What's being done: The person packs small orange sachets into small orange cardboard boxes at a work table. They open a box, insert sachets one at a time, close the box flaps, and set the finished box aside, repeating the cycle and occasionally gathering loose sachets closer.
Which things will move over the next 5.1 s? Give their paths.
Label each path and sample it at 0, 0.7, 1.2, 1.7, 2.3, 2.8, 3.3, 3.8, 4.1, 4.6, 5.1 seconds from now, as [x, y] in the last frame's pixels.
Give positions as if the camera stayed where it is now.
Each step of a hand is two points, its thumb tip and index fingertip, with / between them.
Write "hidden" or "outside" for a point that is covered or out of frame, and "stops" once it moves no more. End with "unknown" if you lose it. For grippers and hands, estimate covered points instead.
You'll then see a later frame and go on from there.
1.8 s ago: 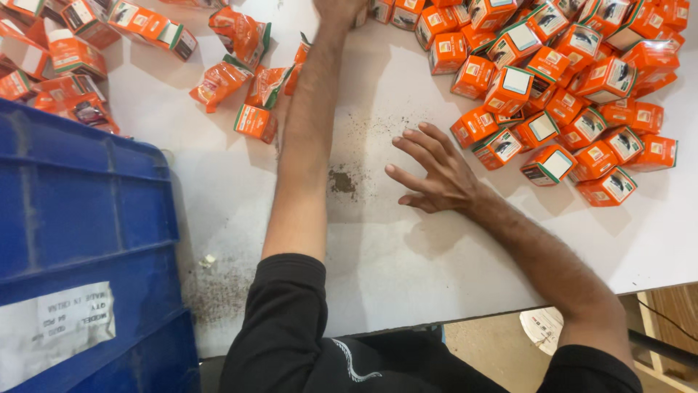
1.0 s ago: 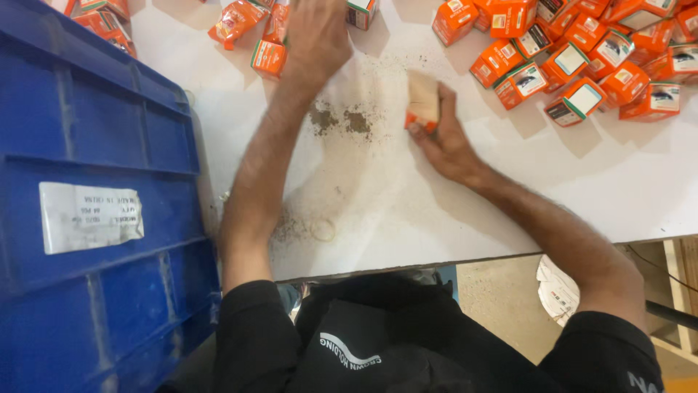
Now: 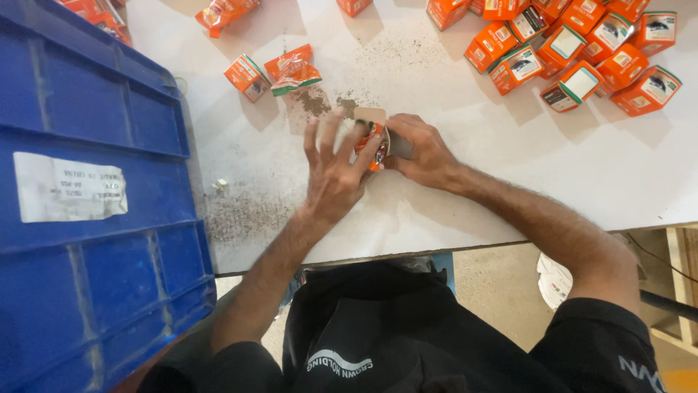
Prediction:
small orange cardboard box: [374, 140] [370, 139] [371, 140] [376, 139] [463, 18] stops
closed small orange box: [248, 77] [248, 77] [248, 77] [248, 77] [243, 74] [442, 67] [463, 58] stops
orange plastic sachet: [292, 70] [292, 70] [292, 70] [292, 70] [292, 70] [292, 70] [292, 70] [292, 70] [292, 70] [319, 96] [320, 120]
small orange cardboard box: hidden hidden hidden hidden hidden hidden hidden hidden [405, 107] [378, 126] [374, 131]
left hand: [376, 159]/[378, 134] [369, 132]/[368, 125] [368, 140]/[365, 122] [374, 155]/[370, 147] [278, 86]/[251, 60] [358, 106]/[351, 74] unknown
right hand: [382, 164]/[375, 121] [380, 164]/[382, 128] [380, 162]/[382, 137] [384, 157]/[395, 125] [404, 116]/[415, 61] [432, 88]/[424, 64] [394, 122]/[393, 84] [391, 127]/[397, 85] [398, 135]/[393, 90] [387, 152]/[384, 106] [382, 158]/[375, 124]

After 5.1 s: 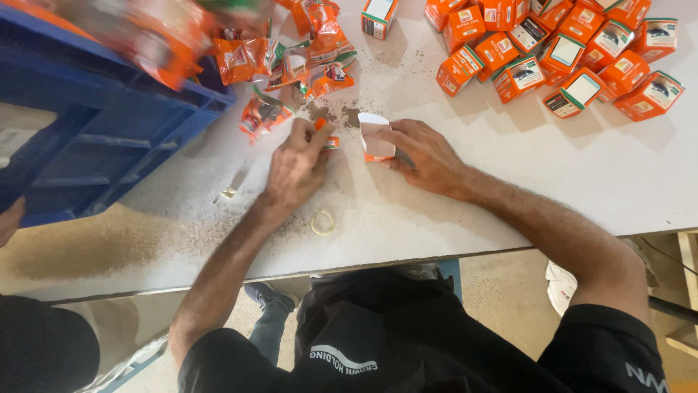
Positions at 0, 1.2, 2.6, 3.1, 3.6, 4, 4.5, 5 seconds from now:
orange plastic sachet: [324, 133] [377, 151] hidden hidden hidden hidden hidden hidden
small orange cardboard box: [377, 141] [375, 147] [373, 156] [374, 152] [435, 90] [465, 60] [526, 23] [532, 21]
left hand: [323, 153]/[329, 123] [370, 172]/[375, 148] [370, 174]/[373, 147] [368, 169]/[365, 166] [361, 167]/[358, 143] [359, 163]/[355, 136] [362, 162]/[358, 134] [365, 165]/[362, 136]
right hand: [386, 167]/[378, 134] [382, 174]/[379, 132] [382, 169]/[387, 139] [379, 173]/[384, 137] [424, 115]/[434, 72] [460, 76]/[474, 40] [522, 45]/[551, 2] [417, 117]/[418, 78]

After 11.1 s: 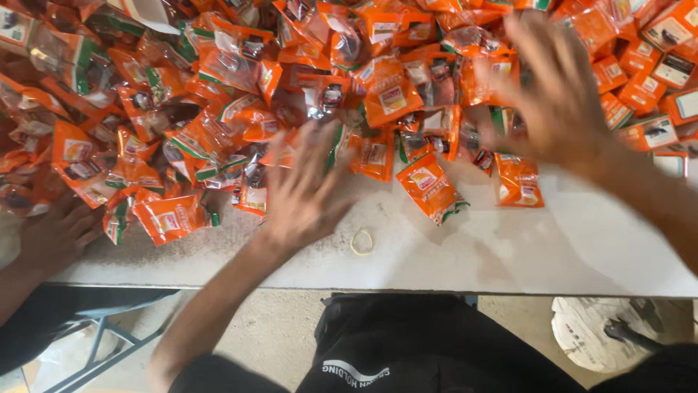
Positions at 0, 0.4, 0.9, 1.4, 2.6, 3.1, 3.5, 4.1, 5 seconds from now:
pile of orange sachets: [273, 98] [259, 109] [236, 122] [237, 118] [235, 129] stops
orange plastic sachet: hidden hidden hidden hidden [413, 222] [425, 228] [422, 224] [426, 229] hidden
left hand: [354, 206]/[347, 146] [386, 156]/[342, 100] [293, 110]/[274, 69] [117, 89]/[82, 65] [409, 250]/[403, 247] [431, 243]/[433, 225] [432, 223]/[425, 206] [415, 226]/[430, 214] [420, 250]/[417, 245]
right hand: [473, 146]/[478, 73] [414, 190]/[423, 128] [413, 153]/[423, 86] [414, 221]/[424, 169] [426, 247]/[442, 216] [422, 242]/[443, 215] [417, 245]/[438, 217] [427, 246]/[432, 222] [432, 244]/[458, 219]

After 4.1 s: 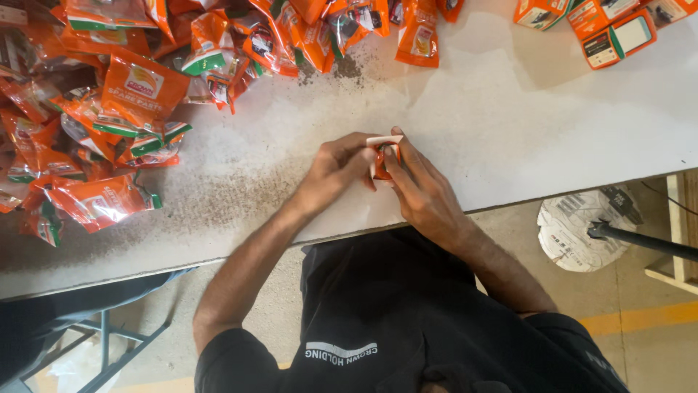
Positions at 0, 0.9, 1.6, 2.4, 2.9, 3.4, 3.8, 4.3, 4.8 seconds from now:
small orange cardboard box: [384, 159] [393, 163] [516, 22] [516, 22] [516, 22] [516, 22] hidden hidden hidden
small orange cardboard box: hidden hidden hidden [390, 150] [390, 152] [388, 152] [386, 152] [375, 150] [383, 151]
orange plastic sachet: hidden hidden hidden [327, 58] [329, 88] [380, 162] [385, 156] [370, 151] hidden
left hand: [373, 157]/[387, 143] [383, 183]/[378, 178] [59, 76]/outside [313, 94]/[319, 76] [325, 114]/[328, 104] [371, 181]/[371, 175] [385, 158]/[380, 145] [381, 141]/[378, 136] [383, 156]/[385, 136]
right hand: [390, 177]/[389, 149] [395, 175]/[416, 142] [376, 176]/[403, 123] [391, 172]/[403, 131] [388, 176]/[399, 136] [390, 176]/[392, 144] [387, 177]/[395, 140] [390, 173]/[387, 139] [395, 170]/[393, 151]

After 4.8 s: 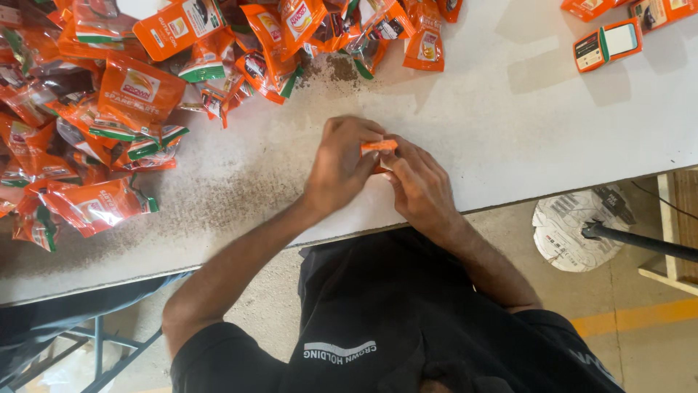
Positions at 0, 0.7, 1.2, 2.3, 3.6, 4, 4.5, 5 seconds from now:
small orange cardboard box: [378, 154] [381, 158] [561, 19] stops
small orange cardboard box: hidden hidden hidden [383, 158] [392, 161] [380, 165] [373, 157] [363, 163]
orange plastic sachet: hidden hidden hidden [289, 99] [320, 147] [365, 173] [368, 172] [355, 157]
left hand: [378, 159]/[380, 139] [375, 178]/[369, 175] [210, 51]/outside [298, 136]/[296, 118] [328, 156]/[322, 132] [366, 210]/[377, 199] [374, 183]/[372, 157] [370, 169]/[363, 152]
right hand: [390, 173]/[388, 154] [386, 174]/[397, 143] [391, 158]/[412, 120] [375, 182]/[394, 143] [378, 187]/[397, 160] [373, 197]/[372, 157] [372, 193]/[384, 155] [370, 189]/[389, 154]

